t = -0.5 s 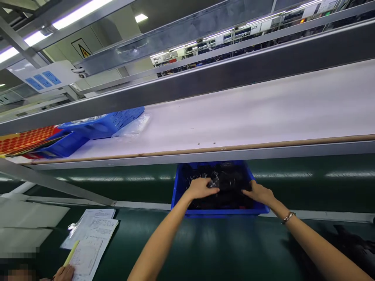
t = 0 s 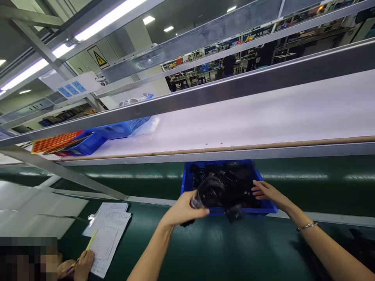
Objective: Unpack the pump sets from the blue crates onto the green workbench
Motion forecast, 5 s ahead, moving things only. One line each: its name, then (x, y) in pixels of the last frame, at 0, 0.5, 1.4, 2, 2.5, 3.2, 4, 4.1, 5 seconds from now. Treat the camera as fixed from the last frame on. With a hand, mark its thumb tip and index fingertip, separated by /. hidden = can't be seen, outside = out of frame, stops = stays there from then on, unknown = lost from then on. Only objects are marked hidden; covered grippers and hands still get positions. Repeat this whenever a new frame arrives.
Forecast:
black pump with coiled cable: (214, 197) (214, 244) (195, 227) (197, 220) stops
black pump with coiled cable: hidden hidden hidden (220, 182) (201, 226) (213, 228) stops
black pump with coiled cable: hidden hidden hidden hidden hidden (217, 187) (189, 230) (188, 237) (210, 234)
left hand: (209, 213)/(202, 208) (219, 265)/(214, 252) (184, 227)/(191, 222) (213, 175)/(209, 171) (202, 220)/(201, 205) (210, 187)/(210, 178) (185, 216)/(192, 211) (182, 224)/(191, 219) (236, 205)/(234, 202)
right hand: (251, 181)/(249, 185) (215, 186)/(216, 187) (226, 171)/(223, 167) (236, 186)/(229, 176) (197, 251)/(192, 242) (231, 188)/(224, 183) (197, 272)/(198, 261) outside/(196, 274) (225, 254)/(227, 260)

